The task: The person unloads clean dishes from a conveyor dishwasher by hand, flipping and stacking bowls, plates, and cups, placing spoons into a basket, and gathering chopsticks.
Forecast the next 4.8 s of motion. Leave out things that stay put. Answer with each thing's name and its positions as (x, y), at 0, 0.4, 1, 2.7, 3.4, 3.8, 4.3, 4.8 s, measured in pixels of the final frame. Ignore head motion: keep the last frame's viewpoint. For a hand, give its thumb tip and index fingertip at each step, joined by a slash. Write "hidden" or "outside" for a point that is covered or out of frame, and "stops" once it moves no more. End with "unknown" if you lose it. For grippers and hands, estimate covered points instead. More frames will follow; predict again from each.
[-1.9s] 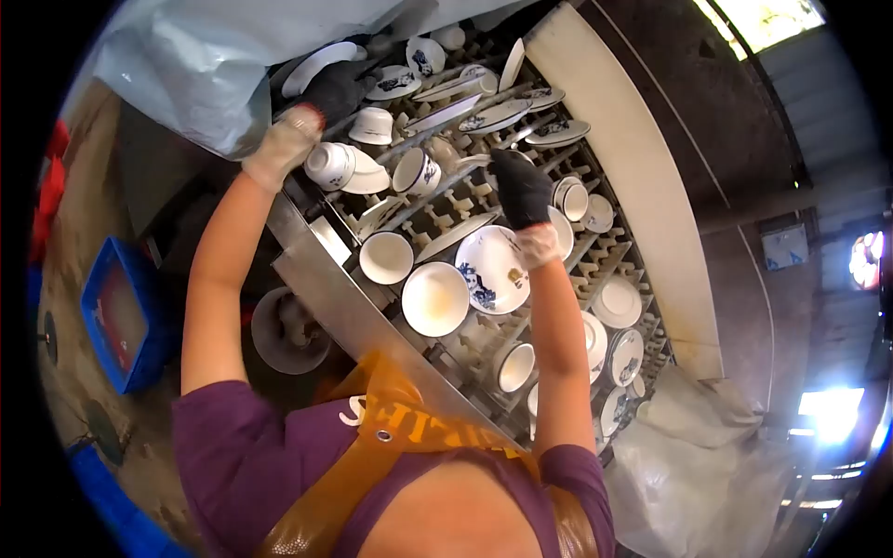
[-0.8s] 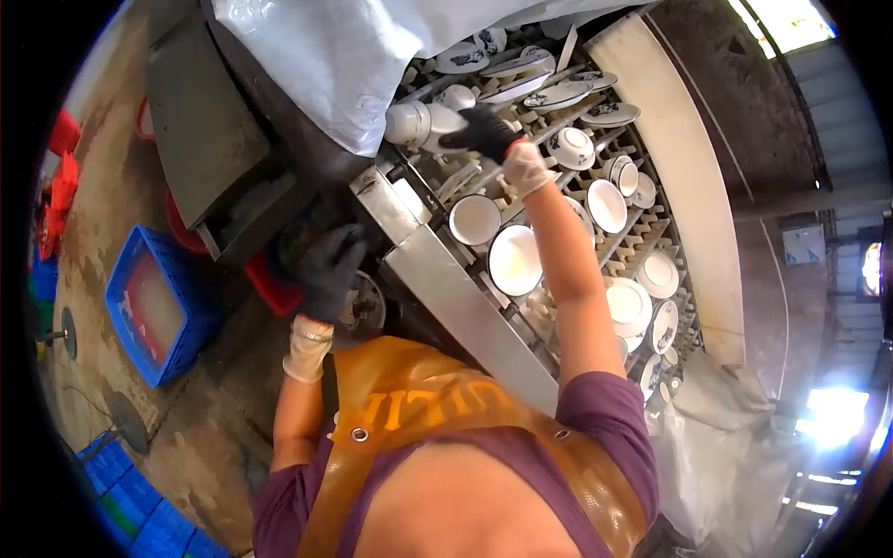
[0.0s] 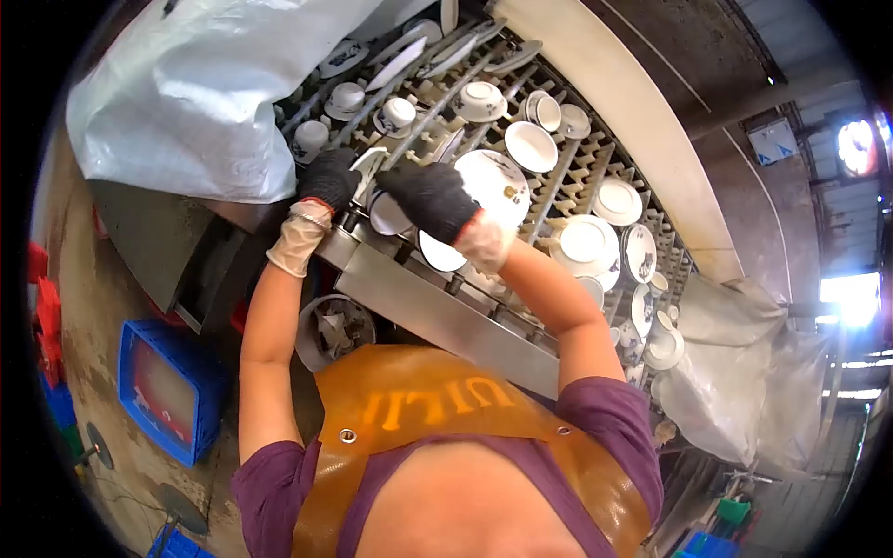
black chopsticks: hidden hidden hidden hidden hidden hidden (587, 188) (643, 269)
blue-patterned cup: hidden hidden hidden (571, 204) (571, 204) (571, 204) (568, 218) (613, 296)
blue-patterned plate: (491, 188) (491, 188) (491, 188) (447, 146) (586, 132) (594, 143) (603, 158) (603, 158)
white dish: (367, 167) (356, 223) hidden hidden hidden hidden hidden hidden
blue-patterned bowl: (530, 145) (530, 145) (542, 153) (533, 192) stops
blue-patterned plate: (617, 201) (617, 201) (617, 201) (611, 201) (640, 187) stops
blue-patterned plate: (585, 244) (585, 244) (585, 244) (585, 244) (591, 248) (601, 236) (595, 227) (595, 227)
blue-patterned plate: hidden hidden hidden (631, 273) (631, 273) (631, 273) (627, 234) (614, 218)
left hand: (358, 171)/(352, 162) (327, 225)/(326, 201) (298, 375)/(288, 364) (457, 154)/(442, 127) (575, 152)/(583, 152) (602, 151)/(603, 152) (581, 213)/(574, 204) (630, 291)/(635, 285)
right hand: (402, 190)/(388, 182) (538, 218)/(541, 215) (518, 167)/(526, 144) (619, 193)/(630, 183) (605, 244)/(608, 217) (615, 238)/(608, 235) (654, 224)/(651, 213) (651, 255)/(643, 252)

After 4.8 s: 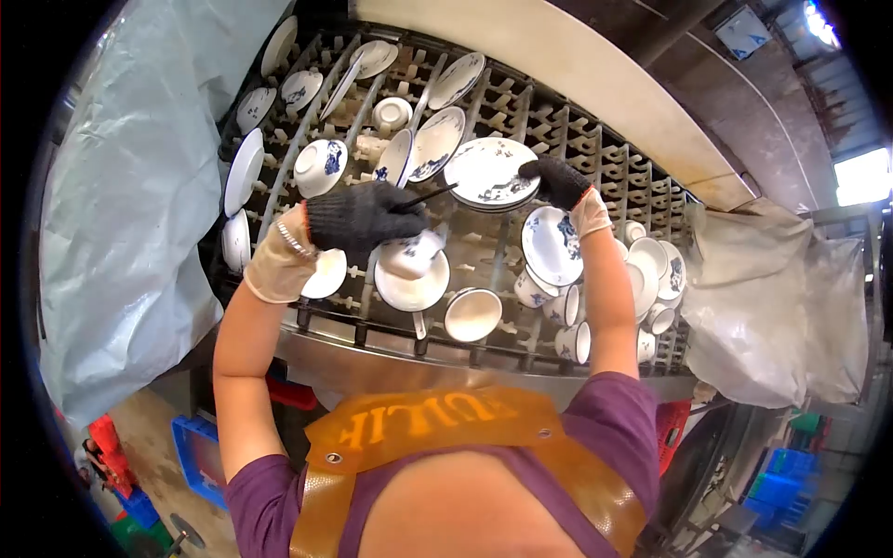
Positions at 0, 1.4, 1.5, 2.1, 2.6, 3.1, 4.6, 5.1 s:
black chopsticks: (426, 197) (434, 311) (435, 317) hidden hidden (334, 258) (484, 378) (624, 327)
blue-patterned cup: hidden hidden hidden hidden (577, 341) (577, 341) (577, 341) (609, 358)
blue-patterned bowl: (324, 272) (324, 272) (324, 272) (324, 272) (315, 261) (301, 248) (463, 307) (463, 307)
white bowl: (473, 315) (473, 315) (473, 315) (512, 249) (527, 215) stops
blue-patterned cup: (410, 252) (471, 242) stops
blue-patterned cup: (534, 287) (528, 276) (529, 285) (517, 263) stops
white ceramic spoon: (419, 324) (420, 311) (417, 303) hidden hidden hidden hidden hidden
stack of patterned plates: (491, 173) (504, 139) (504, 139) (504, 139) (496, 145) (498, 201) hidden hidden
left hand: (406, 240)/(422, 226) (417, 284)/(433, 265) (414, 319)/(433, 302) (416, 334)/(430, 323) (369, 292)/(359, 264) (338, 275)/(327, 261) (541, 350)/(557, 323) (613, 349)/(615, 338)
right hand: (526, 166)/(517, 166) (522, 288)/(521, 258) (532, 287)/(528, 261) (539, 271)/(533, 247) (505, 149)/(492, 143) (511, 183)/(499, 177) (612, 265)/(610, 243) (639, 285)/(651, 253)

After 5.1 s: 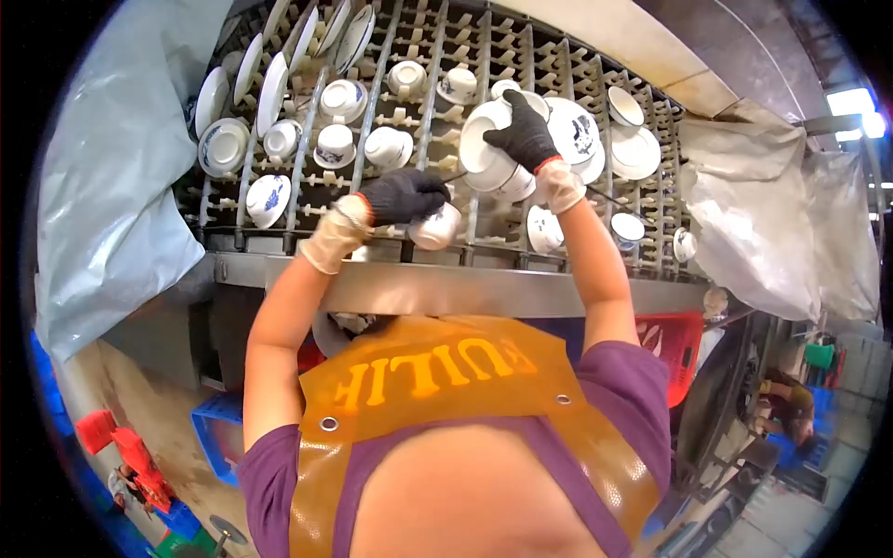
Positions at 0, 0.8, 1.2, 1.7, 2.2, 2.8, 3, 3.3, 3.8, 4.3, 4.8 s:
blue-patterned plate: (633, 152) (633, 152) (633, 152) (633, 152) (633, 152) (633, 152) (633, 152) (631, 151) (651, 155) (634, 153) (607, 148)
white bowl: (625, 106) (625, 106) (625, 106) (625, 106) (625, 106) (618, 103) (609, 95) (589, 93) stops
blue-patterned plate: (572, 130) (572, 130) (573, 106) (565, 87) (553, 96) stops
blue-patterned plate: (590, 162) (590, 162) (590, 162) (590, 162) (573, 150) (569, 102) stops
white bowl: (530, 107) (533, 56) (544, 46) (544, 46) (544, 46) (544, 46) (544, 46) hidden hidden hidden hidden
blue-patterned plate: (486, 139) (462, 111) stops
black chopsticks: (446, 180) (395, 139) (463, 131) (534, 129) (549, 155) (566, 154) (571, 153) (589, 168) (592, 221) (590, 287) (579, 296)
blue-patterned cup: (434, 225) (445, 210) stops
blue-patterned cup: (388, 148) (390, 145) (415, 140) (395, 148) stops
left hand: (434, 210)/(440, 198) (406, 159)/(384, 118) (448, 146)/(449, 120) (533, 135)/(527, 121) (555, 157)/(552, 141) (553, 196)/(556, 189) (579, 179)/(569, 179) (594, 175)/(592, 163) (612, 205)/(607, 188) (579, 221)/(580, 209) (555, 237)/(561, 222)
right hand: (485, 135)/(498, 95) (549, 78)/(548, 63) (580, 89)/(583, 80) (571, 92)/(576, 81) (567, 137)/(568, 106) (610, 115)/(609, 93) (621, 96)/(624, 81) (632, 140)/(645, 121) (639, 204)/(636, 188) (622, 180)/(633, 169) (655, 161)/(670, 150)

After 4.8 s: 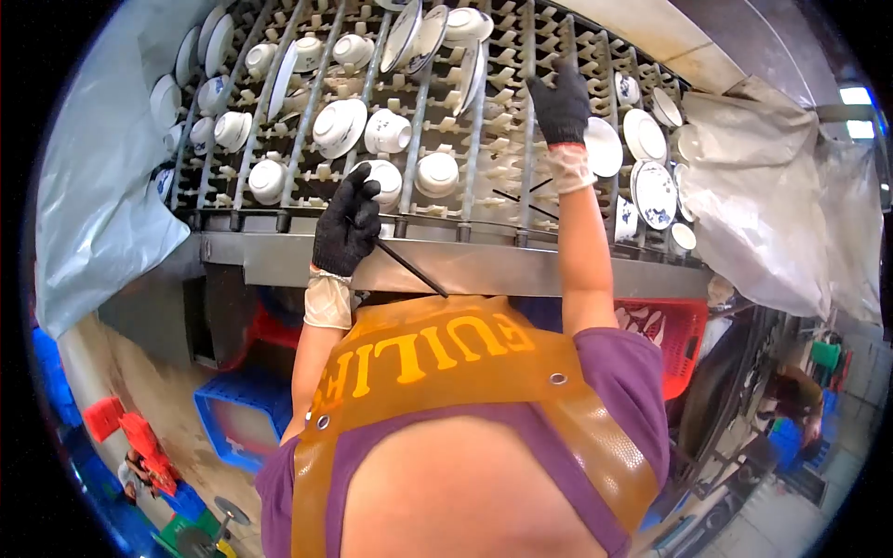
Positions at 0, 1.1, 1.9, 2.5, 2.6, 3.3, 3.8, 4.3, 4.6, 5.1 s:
blue-patterned plate: hidden (690, 150) (690, 150) (690, 150) (690, 150) (690, 150) (690, 150) (695, 136) (662, 155) (663, 160)
blue-patterned plate: (643, 135) (643, 135) (643, 135) (649, 144) (645, 138) (636, 168) (640, 180) stops
blue-patterned plate: (653, 194) (653, 194) (629, 185) (602, 166) stops
blue-patterned cup: (625, 219) (561, 180) (554, 182) stops
black chopsticks: (398, 259) (438, 254) (472, 264) (490, 262) (501, 263) (522, 262) (541, 259) (558, 261) (569, 265) (579, 266)
left hand: (348, 188)/(366, 170) (400, 190)/(419, 174) (428, 197)/(441, 175) (444, 200)/(453, 177) (448, 201)/(458, 178) (476, 198)/(478, 176) (500, 199)/(501, 178) (519, 203)/(520, 181) (538, 209)/(537, 185) (564, 213)/(565, 193)
right hand: (531, 80)/(556, 63) (585, 213)/(583, 190) (646, 189)/(648, 186) (649, 156)/(654, 145) (642, 157)/(651, 134) (652, 150)/(653, 141) (672, 107)/(675, 102) (704, 154)/(707, 141) (686, 160)/(690, 144) (700, 210)/(702, 200)

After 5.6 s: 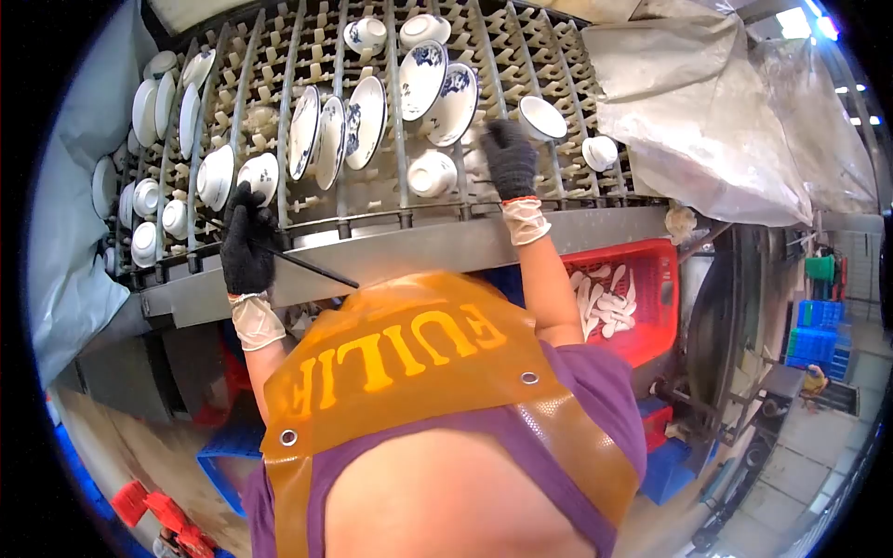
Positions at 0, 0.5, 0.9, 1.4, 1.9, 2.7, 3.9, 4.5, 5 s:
blue-patterned bowl: hidden hidden hidden hidden hidden hidden (607, 102) (595, 104) (596, 132)
small white cup: hidden (583, 38) (583, 38) (583, 38) (583, 38) (542, 53) (534, 56) stops
blue-patterned plate: hidden hidden hidden (586, 72) (530, 79) (515, 73) stops
blue-patterned cup: (599, 152) (599, 152) (586, 143) (524, 163) stops
white bowl: (541, 119) (499, 108) (480, 105) stops
black chopsticks: (300, 262) (318, 261) (332, 261) (346, 260) (366, 242) (366, 260) hidden hidden hidden
left hand: (238, 211)/(247, 187) (256, 206)/(264, 183) (272, 201)/(278, 179) (275, 203)/(279, 180) (297, 188)/(308, 167) (300, 210)/(300, 191) (349, 188)/(353, 164) (370, 189)/(372, 164) (389, 186)/(385, 162)
right hand: (482, 141)/(491, 126) (524, 107)/(537, 96) (569, 143)/(587, 132) (557, 68)/(569, 60) (560, 66)/(562, 57) (558, 67)/(559, 61) (573, 70)/(573, 53) (591, 98)/(600, 84) (637, 151)/(644, 141)

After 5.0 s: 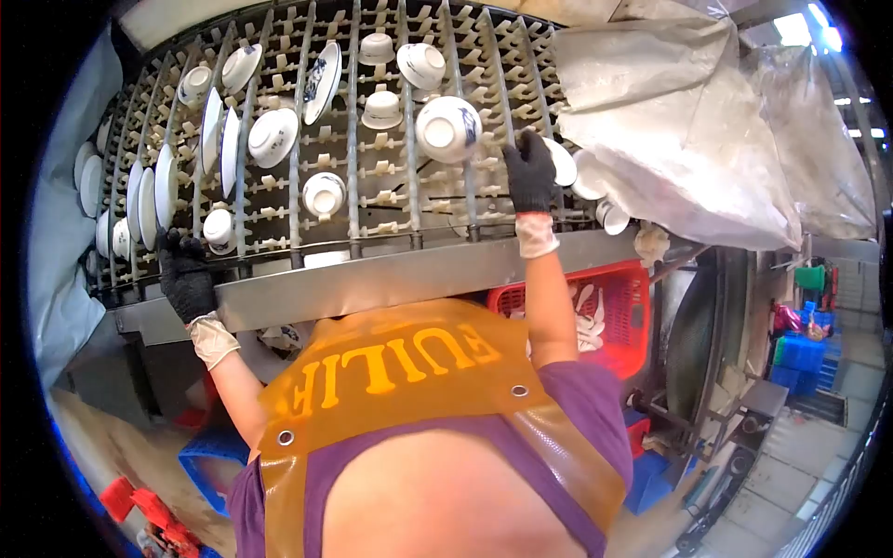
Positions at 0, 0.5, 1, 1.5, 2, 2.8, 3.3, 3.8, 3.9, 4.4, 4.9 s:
small blue-patterned plate: hidden hidden hidden hidden hidden hidden (552, 58) (539, 47) (549, 41) stops
small white cup: (613, 215) (613, 215) (613, 215) (614, 198) (572, 186) stops
white bowl: (589, 174) (589, 174) (581, 177) (539, 141) stops
white bowl: (557, 162) (536, 150) (499, 174) stops
black chopsticks: hidden hidden hidden hidden hidden (372, 196) (395, 195) (406, 186) (398, 182) (423, 186) hidden
left hand: (165, 255)/(165, 231) (176, 257)/(177, 234) (192, 252)/(190, 229) (205, 246)/(200, 227) (175, 267)/(168, 238) (401, 221)/(421, 209) (417, 210)/(428, 193) (435, 207)/(443, 193) (434, 210)/(444, 198) (452, 206)/(463, 193) unknown
right hand: (507, 150)/(523, 134) (511, 174)/(527, 158) (559, 185)/(571, 172) (585, 193)/(599, 179) (590, 171)/(596, 158) (555, 120)/(561, 112) (583, 158)/(591, 147) (539, 58)/(541, 51) (562, 45)/(569, 41) (594, 79)/(615, 68) (601, 109)/(603, 90)

